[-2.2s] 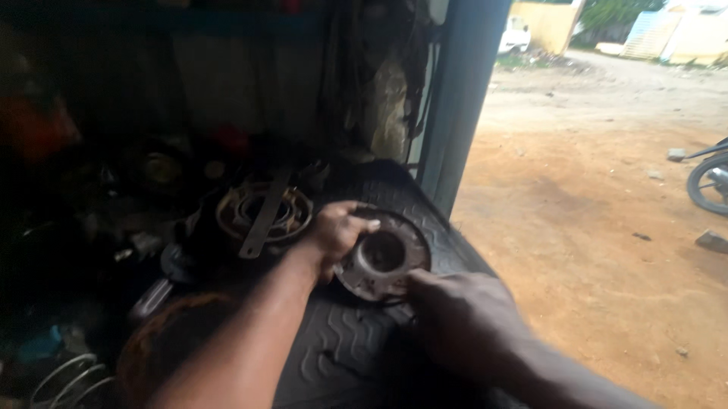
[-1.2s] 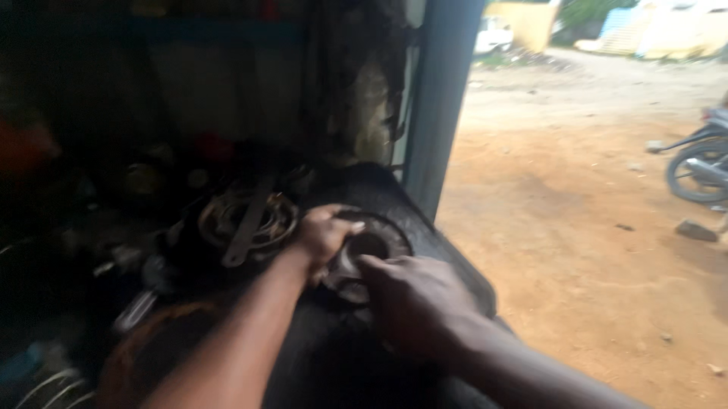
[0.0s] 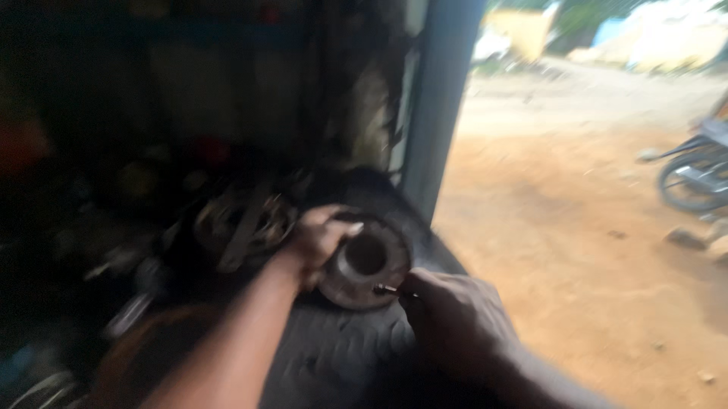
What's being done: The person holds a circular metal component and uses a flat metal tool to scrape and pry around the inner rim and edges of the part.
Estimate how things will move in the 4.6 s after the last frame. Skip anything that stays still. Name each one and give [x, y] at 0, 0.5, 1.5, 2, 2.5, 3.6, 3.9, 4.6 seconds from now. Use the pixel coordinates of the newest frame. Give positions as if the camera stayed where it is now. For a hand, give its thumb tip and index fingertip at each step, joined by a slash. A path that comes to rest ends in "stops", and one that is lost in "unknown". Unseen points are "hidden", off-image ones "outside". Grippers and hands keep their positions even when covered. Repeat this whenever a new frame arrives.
grey metal disc with central cup: [364, 259] [378, 253] [339, 242] [103, 215] [79, 213] [125, 219] stops
rusty round plate with black center: [154, 358] [154, 358] [154, 358] [154, 358] [154, 358] [387, 300] [383, 297] [386, 294]
flat metal scraping tool: [394, 291] [426, 241] [407, 260] [403, 261] [401, 261] [436, 242] [427, 252] [408, 277]
left hand: [361, 227]/[366, 219] [362, 221]/[367, 204] [315, 229]/[291, 210] [76, 226]/[54, 193] [158, 225]/[134, 214] [370, 272]/[352, 245] [404, 340]/[363, 262] [406, 340]/[367, 261]
right hand: [414, 301]/[410, 295] [447, 251]/[446, 257] [422, 273]/[427, 264] [414, 272]/[417, 260] [415, 272]/[416, 262] [447, 252]/[444, 247] [441, 257]/[436, 253] [438, 296]/[420, 282]

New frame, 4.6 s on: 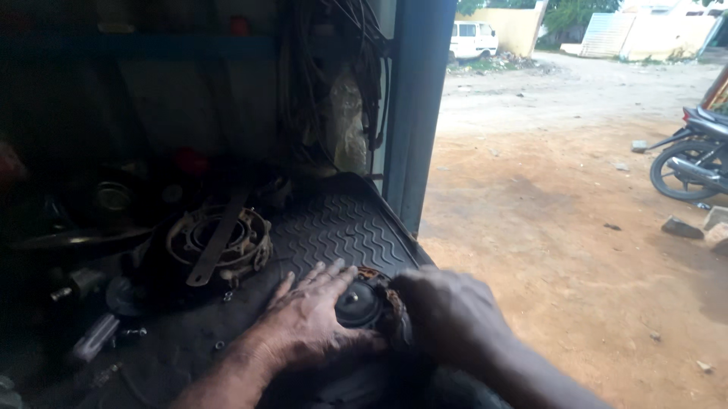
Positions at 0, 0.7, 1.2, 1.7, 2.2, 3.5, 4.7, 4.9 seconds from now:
rusty round plate with black center: [359, 304] [361, 300] [360, 296] [335, 296] [331, 294] [330, 293] [331, 291] [330, 281]
flat metal scraping tool: [387, 283] [392, 280] [407, 313] [363, 277] [374, 293] [376, 316] [365, 309] [365, 301]
left hand: [386, 350]/[347, 267] [384, 349]/[349, 264] [384, 342]/[346, 264] [348, 323]/[319, 262] [344, 330]/[316, 267] [342, 328]/[315, 263] [351, 317]/[315, 259] [350, 313]/[315, 257]
right hand: [417, 301]/[399, 288] [435, 311]/[416, 300] [434, 330]/[417, 318] [391, 280]/[372, 269] [398, 305]/[388, 297] [408, 321]/[388, 314] [391, 319]/[371, 306] [389, 308]/[369, 298]

